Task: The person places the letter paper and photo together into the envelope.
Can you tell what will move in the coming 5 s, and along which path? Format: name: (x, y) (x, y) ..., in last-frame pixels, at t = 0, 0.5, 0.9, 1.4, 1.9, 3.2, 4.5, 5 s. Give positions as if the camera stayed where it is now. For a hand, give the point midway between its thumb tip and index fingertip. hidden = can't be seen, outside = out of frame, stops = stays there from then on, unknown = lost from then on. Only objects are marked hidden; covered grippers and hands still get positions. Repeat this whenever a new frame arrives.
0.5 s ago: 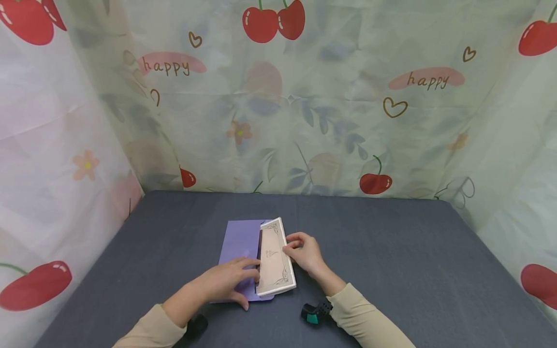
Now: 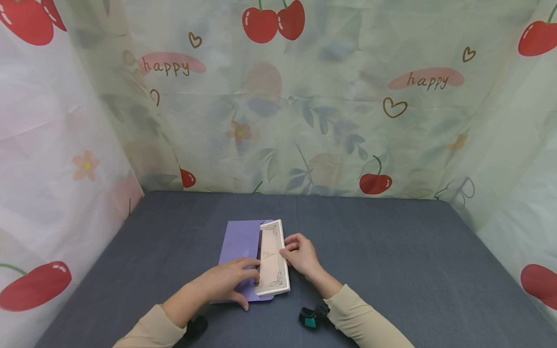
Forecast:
right hand: (283, 244) (281, 245) (280, 245) (278, 246) (276, 246) (271, 246) (267, 247) (266, 248)

